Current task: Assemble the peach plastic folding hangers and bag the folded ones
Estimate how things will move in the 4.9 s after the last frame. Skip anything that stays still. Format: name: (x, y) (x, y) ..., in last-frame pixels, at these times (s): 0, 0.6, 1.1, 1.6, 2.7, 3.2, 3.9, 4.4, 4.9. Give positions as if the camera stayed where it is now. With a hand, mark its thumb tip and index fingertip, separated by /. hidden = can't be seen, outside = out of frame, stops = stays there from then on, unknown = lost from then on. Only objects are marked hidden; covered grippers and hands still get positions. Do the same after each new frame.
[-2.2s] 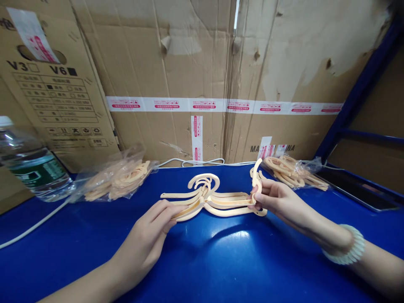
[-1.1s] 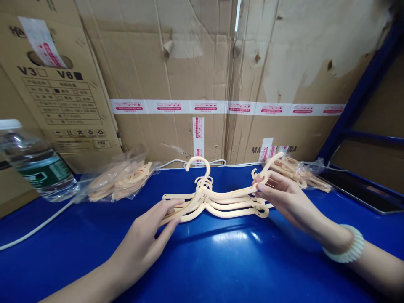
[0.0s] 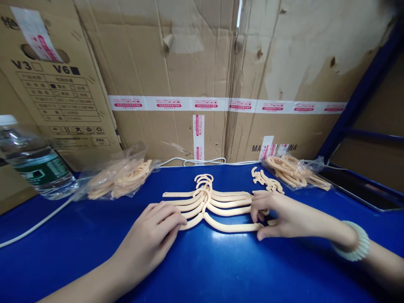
peach folding hanger: (203, 213) (206, 210) (206, 210) (206, 211) (204, 187) stops
peach folding hanger: (206, 205) (206, 205) (206, 205) (206, 204) (206, 183) stops
peach folding hanger: (208, 198) (208, 198) (208, 198) (207, 198) (207, 179) stops
peach folding hanger: (208, 191) (208, 191) (208, 191) (207, 191) (206, 174) stops
peach hanger end piece: (268, 221) (278, 221) (278, 221) (272, 227) (258, 191) (255, 188) stops
pile of peach hanger end pieces: (266, 181) (266, 180) (244, 170) stops
left hand: (175, 221)/(186, 226) (179, 228)/(195, 226) (179, 228)/(194, 227) (186, 228)/(190, 202) (178, 188)/(185, 178) (180, 183)/(178, 178) (179, 184)/(178, 180) (174, 192)/(183, 186) (180, 191)/(184, 177)
right hand: (255, 238)/(257, 227) (286, 178)/(259, 171) (251, 173)/(238, 169) (235, 195)/(232, 175) unknown

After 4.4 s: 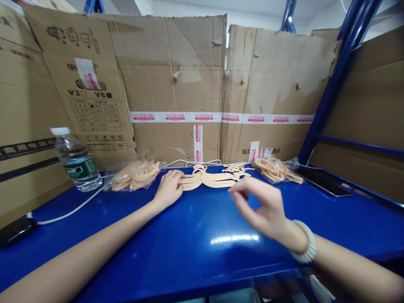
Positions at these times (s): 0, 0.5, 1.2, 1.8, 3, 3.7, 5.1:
peach folding hanger: (202, 182) (202, 182) (202, 182) (202, 182) (202, 182) (205, 183) (219, 177)
peach hanger end piece: (242, 176) (242, 176) (242, 176) (242, 176) (242, 176) (244, 176) (252, 178)
peach hanger end piece: hidden hidden hidden (223, 168) (173, 180) (163, 174) (173, 175)
left hand: (179, 184)/(186, 180) (184, 181)/(187, 172) (190, 202)/(198, 202) (189, 203)/(197, 206) (180, 177)/(178, 185) (178, 174)/(171, 179) (183, 179)/(178, 184)
right hand: (238, 192)/(233, 196) (251, 145)/(248, 147) (231, 159)/(231, 160) (225, 169)/(222, 170) (200, 186)/(205, 173) (219, 186)/(219, 186) (229, 180)/(226, 180)

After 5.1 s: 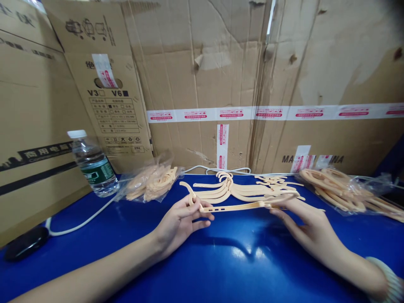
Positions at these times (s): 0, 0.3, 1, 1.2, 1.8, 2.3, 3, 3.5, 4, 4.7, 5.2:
peach folding hanger: (260, 204) (260, 208) (260, 187) (257, 184) (241, 222) (241, 214) (237, 213) stops
peach hanger end piece: (319, 210) (324, 215) (344, 233) (351, 237) (339, 238) (325, 223) hidden hidden hidden (307, 218) (307, 218)
peach hanger end piece: (191, 194) (190, 195) (185, 199) (189, 199) (174, 233) (180, 210) stops
left hand: (205, 203)/(198, 207) (207, 204)/(198, 208) (207, 201)/(199, 209) (227, 254)/(227, 259) (234, 291)/(243, 263) (225, 282)/(232, 246) (226, 283)/(226, 229) (226, 281)/(225, 226) (223, 275)/(234, 237) (229, 285)/(244, 254) (228, 283)/(245, 255)
right hand: (276, 209)/(270, 209) (276, 214)/(267, 213) (274, 208)/(266, 201) (272, 208)/(263, 204) (269, 234)/(263, 240) (270, 224)/(260, 219) (281, 220)/(277, 226) (277, 217)/(274, 224) (276, 216)/(273, 222) (269, 253)/(268, 262) (271, 252)/(279, 271)

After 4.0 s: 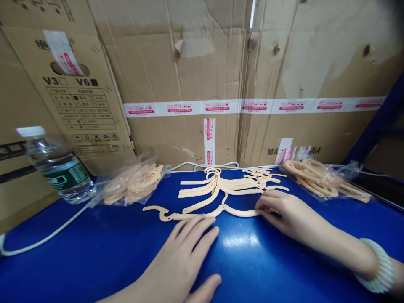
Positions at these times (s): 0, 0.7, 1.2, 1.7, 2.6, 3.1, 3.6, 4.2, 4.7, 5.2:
peach folding hanger: (218, 188) (218, 188) (218, 188) (218, 188) (218, 188) (218, 188) (218, 188) (221, 188) (236, 166) (248, 185)
peach hanger end piece: hidden hidden hidden hidden (276, 173) (270, 160) (214, 247) (195, 217) (187, 201) (169, 196)
left hand: (211, 274)/(222, 233) (216, 284)/(231, 250) (215, 282)/(232, 251) (210, 282)/(231, 251) (215, 284)/(234, 253) (216, 271)/(230, 241) (218, 238)/(237, 247) (202, 230)/(220, 227) (186, 200)/(186, 202) (180, 203)/(172, 197)
right hand: (262, 208)/(259, 215) (255, 246)/(254, 255) (257, 246)/(265, 263) unknown

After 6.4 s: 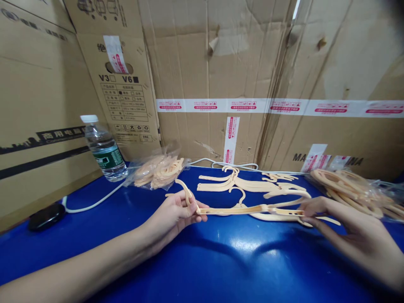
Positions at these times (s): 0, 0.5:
peach folding hanger: (268, 208) (256, 185)
peach hanger end piece: (187, 194) (178, 195)
left hand: (208, 206)/(196, 206) (204, 198)/(191, 199)
right hand: (310, 217)/(308, 219) (306, 222)/(303, 212)

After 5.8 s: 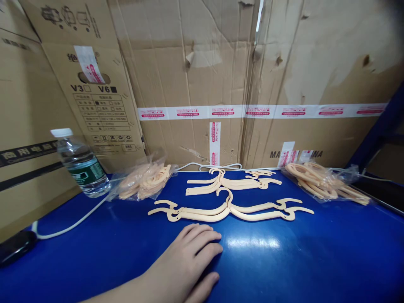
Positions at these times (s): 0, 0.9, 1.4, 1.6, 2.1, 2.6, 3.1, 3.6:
peach hanger end piece: hidden hidden hidden hidden hidden (254, 172) (215, 203) (184, 215)
left hand: (212, 274)/(227, 256) (210, 273)/(225, 254) (211, 271)/(223, 253) (210, 272)/(225, 253) (211, 274)/(227, 256) (213, 277)/(227, 257) (216, 236)/(222, 228) (200, 213)/(196, 223)

